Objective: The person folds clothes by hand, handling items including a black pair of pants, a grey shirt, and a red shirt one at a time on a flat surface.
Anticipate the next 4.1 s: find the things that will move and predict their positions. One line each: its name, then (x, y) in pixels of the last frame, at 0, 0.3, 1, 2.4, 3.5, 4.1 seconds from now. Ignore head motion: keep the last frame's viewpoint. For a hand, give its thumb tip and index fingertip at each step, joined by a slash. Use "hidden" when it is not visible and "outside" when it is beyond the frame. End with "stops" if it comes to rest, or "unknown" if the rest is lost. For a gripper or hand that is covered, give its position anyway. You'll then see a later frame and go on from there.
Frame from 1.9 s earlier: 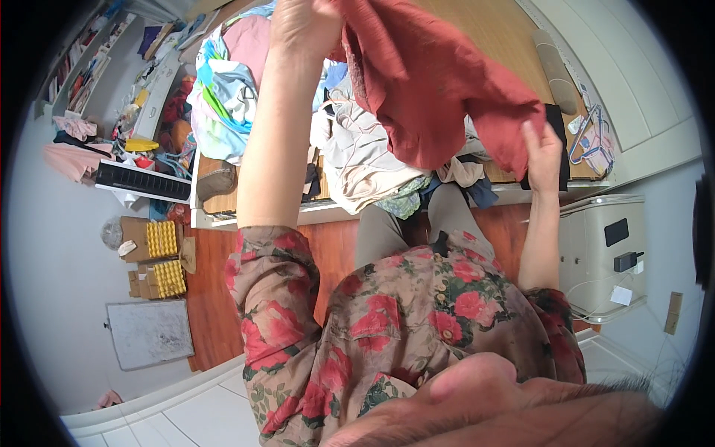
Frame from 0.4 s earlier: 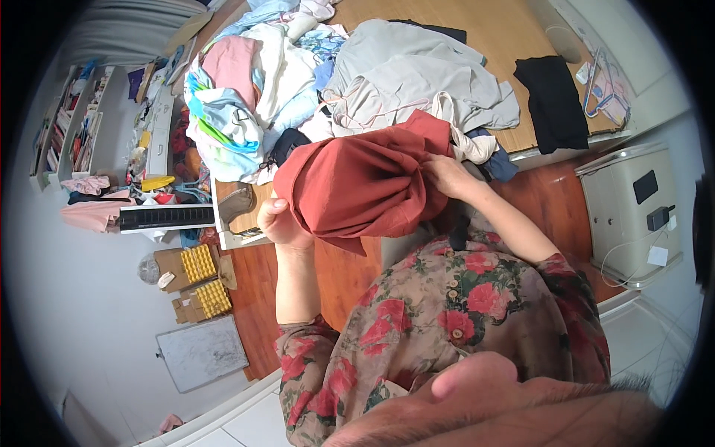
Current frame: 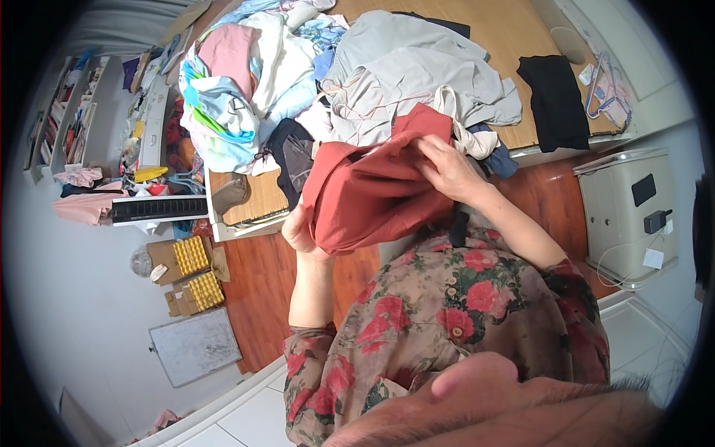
red shirt: (374, 188) (383, 198) (375, 184) (354, 146) (371, 66) (412, 179)
left hand: (286, 211)/(320, 172) (310, 211)/(323, 181) (285, 190)/(297, 170) (246, 120)/(259, 103) (141, 58)/(157, 45) (263, 206)/(280, 209)
right hand: (428, 166)/(416, 149) (418, 166)/(407, 155) (460, 129)/(463, 129) (465, 162)/(459, 156) (557, 8)/(558, 0) (591, 153)/(590, 150)

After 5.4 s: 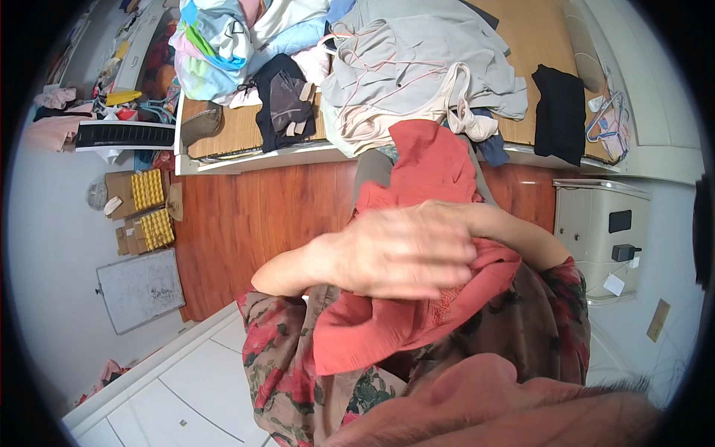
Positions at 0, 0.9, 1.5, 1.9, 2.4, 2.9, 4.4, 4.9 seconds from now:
red shirt: (430, 240) (422, 176) (417, 93) (412, 53) (450, 149) (454, 140) (468, 197) (450, 205)
left hand: (420, 301)/(454, 270) (372, 172)/(396, 174) (367, 79)/(370, 62) (333, 0)/(350, 2) (415, 73)/(427, 91) (407, 103)/(393, 99) (425, 243)/(457, 170) (425, 260)/(454, 223)
right hand: (412, 242)/(389, 244) (469, 157)/(450, 157) (478, 71)/(465, 55) (493, 29)/(478, 7) (491, 92)/(463, 71) (473, 91)/(447, 72) (455, 195)/(435, 181) (526, 196)/(509, 196)

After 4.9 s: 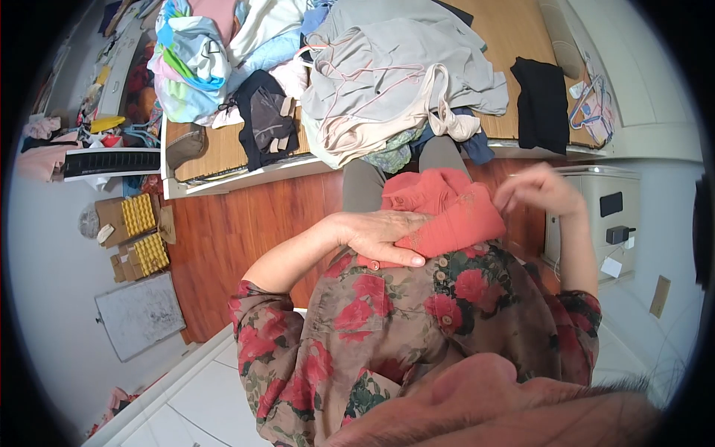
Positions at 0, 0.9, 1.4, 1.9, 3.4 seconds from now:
red shirt: (441, 212) (428, 129) (427, 156) (411, 191) (501, 116)
left hand: (420, 271)/(446, 230) (381, 118)/(384, 108) (367, 138)/(380, 144) (377, 155)/(390, 159) (495, 96)/(493, 98)
right hand: (518, 197)/(501, 198) (476, 112)/(468, 98) (477, 134)/(487, 108) (437, 210)/(423, 187) (522, 120)/(525, 105)

